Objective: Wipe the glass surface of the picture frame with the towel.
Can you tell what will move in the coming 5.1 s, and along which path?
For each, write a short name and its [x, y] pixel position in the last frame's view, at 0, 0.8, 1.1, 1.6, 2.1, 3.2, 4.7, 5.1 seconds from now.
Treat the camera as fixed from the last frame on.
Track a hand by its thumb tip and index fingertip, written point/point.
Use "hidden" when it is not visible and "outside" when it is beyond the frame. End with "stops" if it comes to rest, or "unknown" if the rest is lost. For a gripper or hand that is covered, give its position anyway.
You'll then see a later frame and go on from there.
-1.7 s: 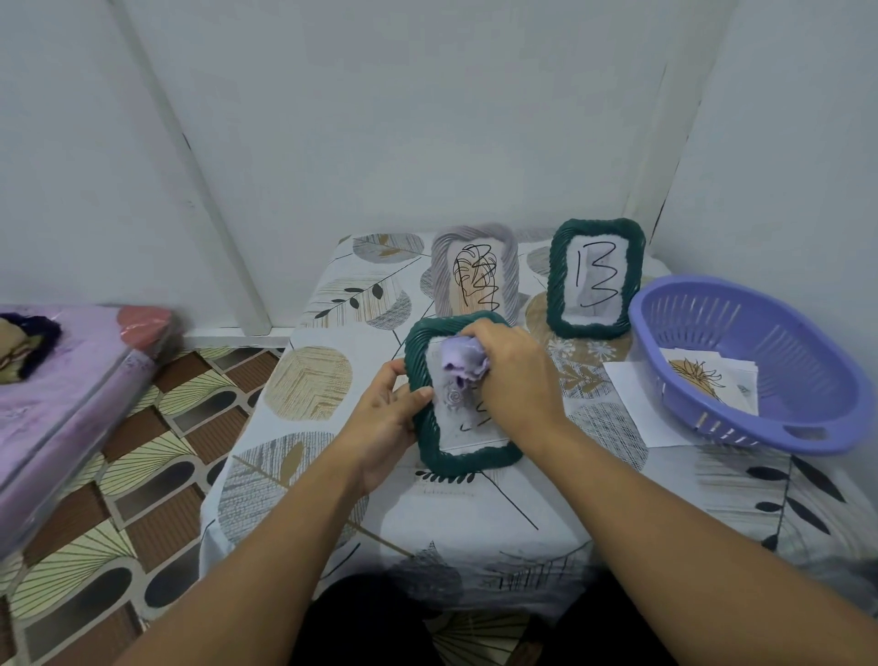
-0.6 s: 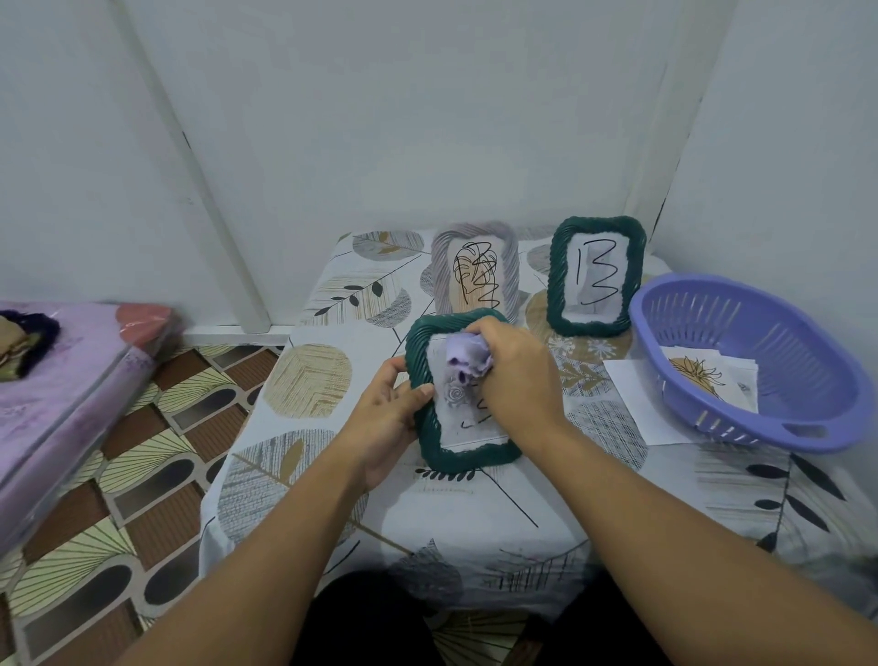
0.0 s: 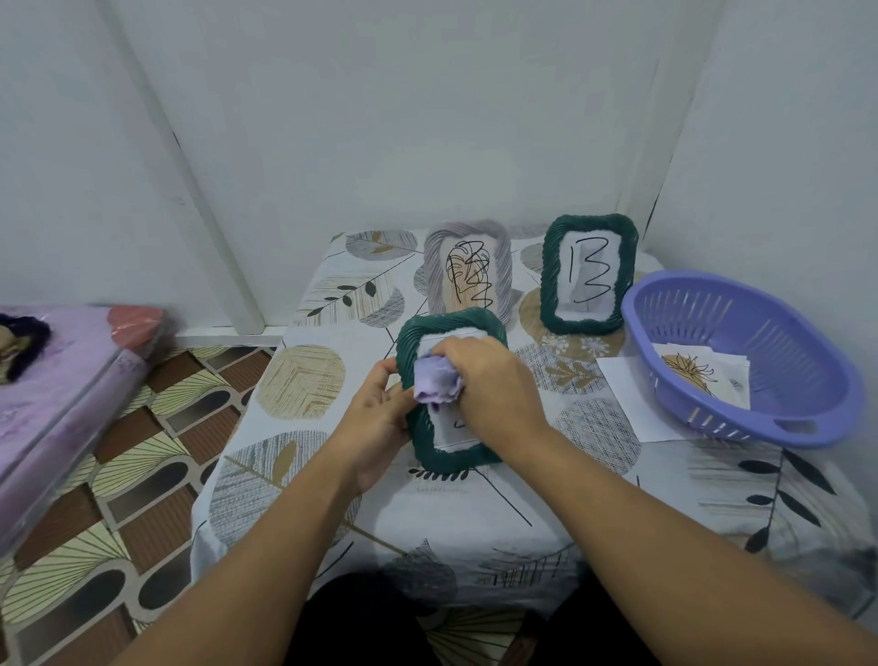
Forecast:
small lavender towel: [438, 380] [446, 358] [476, 335] [485, 352] [459, 379] [460, 381] [496, 369] [487, 373]
right hand: [449, 389]/[436, 365] [472, 359]/[451, 343] [469, 345]/[468, 333] [478, 356]/[480, 347] [475, 383]/[460, 368] [470, 391]/[466, 359] [496, 374]/[493, 359] [481, 379]/[487, 364]

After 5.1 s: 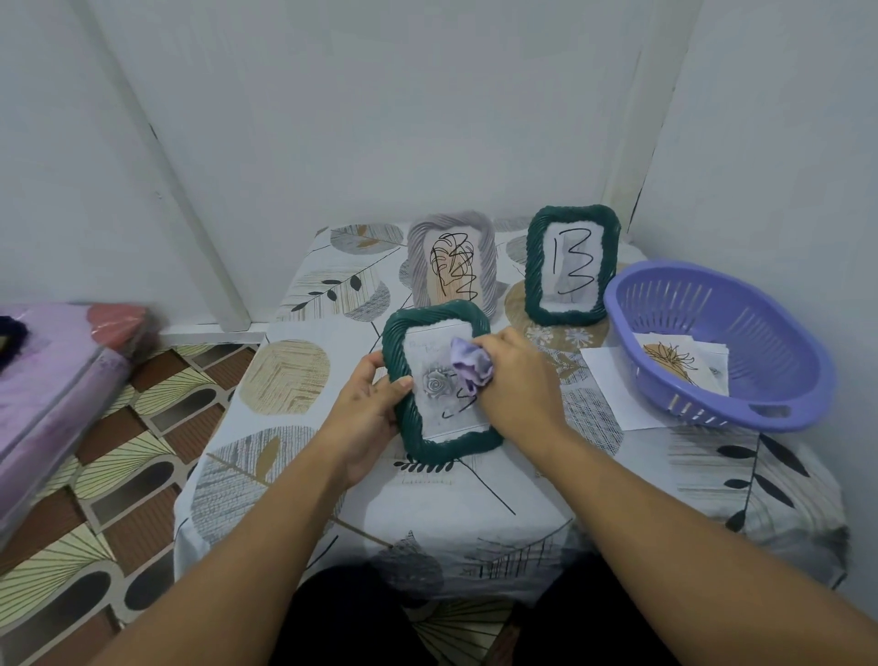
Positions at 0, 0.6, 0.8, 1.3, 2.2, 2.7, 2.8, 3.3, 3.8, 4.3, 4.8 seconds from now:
small lavender towel: [471, 364] [452, 388] [458, 376] [461, 380] [471, 379] [506, 349] [506, 350] [481, 380] [478, 388] [481, 388] [474, 398]
right hand: [465, 370]/[470, 355] [448, 397]/[451, 368] [450, 384]/[456, 363] [459, 384]/[462, 365] [471, 388]/[471, 367] [479, 342]/[487, 355] [481, 342]/[486, 352] [477, 391]/[474, 373] [472, 400]/[478, 382] [477, 394]/[476, 382] [470, 405]/[466, 385]

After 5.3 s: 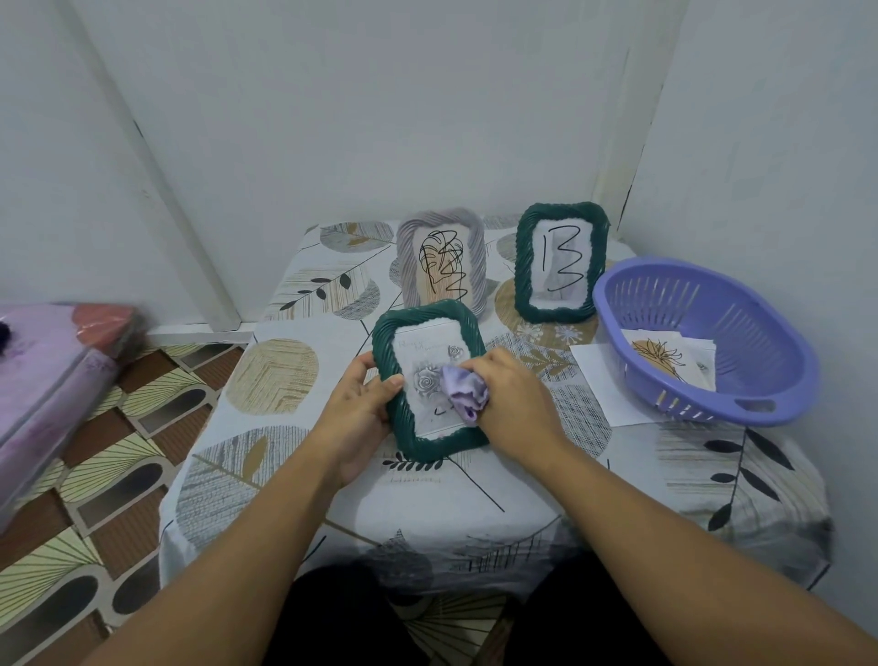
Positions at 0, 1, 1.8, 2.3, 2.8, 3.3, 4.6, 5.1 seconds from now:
small lavender towel: [465, 391] [463, 397] [477, 404] [489, 393] [473, 410] [486, 395] [479, 398] [454, 423]
right hand: [461, 396]/[457, 376] [459, 401]/[459, 381] [478, 417]/[474, 404] [490, 402]/[486, 389] [469, 424]/[470, 405] [487, 406]/[484, 391] [479, 405]/[477, 394] [449, 435]/[448, 414]

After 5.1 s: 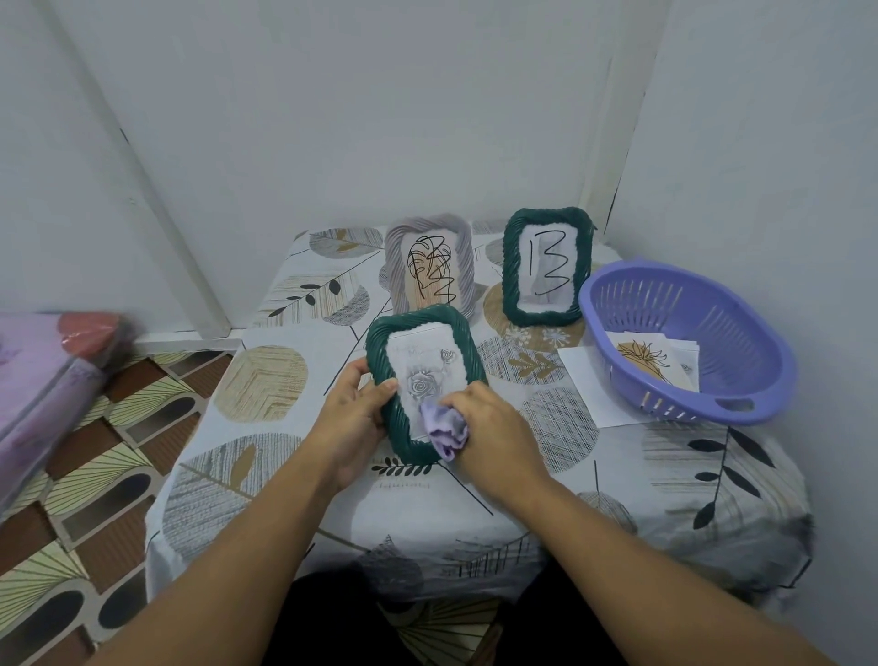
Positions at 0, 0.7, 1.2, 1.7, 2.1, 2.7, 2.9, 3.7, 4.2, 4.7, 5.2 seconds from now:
green picture frame with rose picture: [427, 384] [427, 385] [428, 383] [427, 385] [429, 383] [430, 382] [429, 382] [427, 384] [429, 383] [398, 375] [384, 365]
small lavender towel: [443, 427] [445, 425] [452, 411] [434, 427] [438, 421] [438, 421] [451, 399] [432, 395] [454, 358] [496, 367] [484, 363]
left hand: [394, 385]/[396, 366] [395, 383]/[396, 365] [396, 384]/[398, 364] [396, 384]/[397, 366] [397, 383]/[399, 365] [399, 383]/[399, 362] [399, 383]/[399, 362] [398, 383]/[398, 364] [399, 383]/[399, 363] [362, 376]/[364, 356] [347, 363]/[349, 344]
right hand: [438, 438]/[437, 417] [440, 436]/[439, 418] [451, 422]/[447, 405] [428, 434]/[430, 411] [435, 427]/[433, 405] [437, 428]/[432, 406] [444, 404]/[444, 388] [431, 405]/[430, 384] [453, 363]/[452, 359] [500, 349]/[503, 350] [486, 344]/[507, 341]

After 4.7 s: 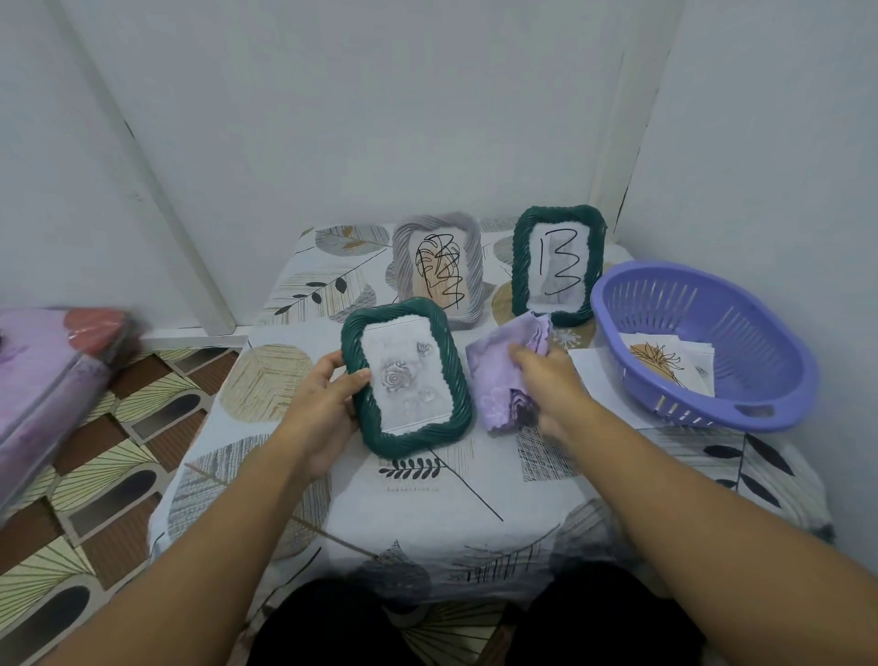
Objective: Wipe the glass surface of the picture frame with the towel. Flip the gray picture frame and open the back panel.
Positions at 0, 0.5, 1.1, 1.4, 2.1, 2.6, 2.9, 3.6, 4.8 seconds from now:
green picture frame with rose picture: [406, 376] [391, 366] [383, 358] [378, 362] [323, 305] [311, 284] stops
gray picture frame: [438, 269] [438, 269] [438, 269] [438, 269] [438, 269] [438, 269] [438, 269] [438, 269] [423, 279]
left hand: [369, 377]/[371, 356] [354, 364]/[356, 344] [346, 357]/[348, 338] [339, 355]/[343, 338] [287, 313]/[287, 298] [282, 295]/[284, 283] [283, 297]/[284, 297] [334, 291]/[333, 287] [385, 287]/[386, 281]
right hand: [509, 350]/[512, 351] [495, 344]/[516, 342] [435, 300]/[425, 338] [428, 297]/[398, 331] [380, 246]/[336, 279] [361, 225]/[328, 263] [357, 229]/[339, 270] [424, 292]/[413, 304] [478, 271]/[458, 284]

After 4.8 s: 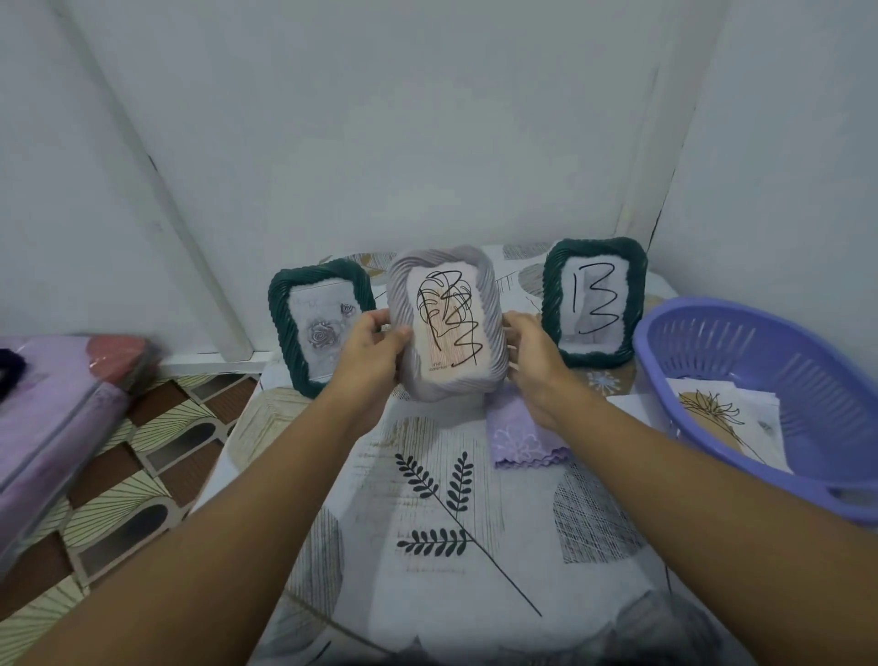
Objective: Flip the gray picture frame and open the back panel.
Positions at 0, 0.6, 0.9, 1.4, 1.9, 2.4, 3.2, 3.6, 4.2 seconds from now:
gray picture frame: [446, 323] [430, 394] [431, 405] [407, 418] [417, 439] [424, 473] [425, 483] stops
left hand: [404, 332]/[405, 324] [375, 405]/[379, 394] [376, 403]/[365, 387] [413, 350]/[398, 373] [363, 404]/[368, 417] [368, 428]/[362, 447] [370, 424]/[367, 428] [377, 421]/[375, 435] [378, 427]/[375, 438]
right hand: [507, 313]/[484, 326] [483, 362]/[445, 378] [485, 365]/[454, 396] [418, 400]/[407, 380] [449, 406]/[454, 382] [474, 441]/[478, 459] [467, 422]/[480, 428] [447, 408]/[467, 417] [449, 407]/[470, 417]

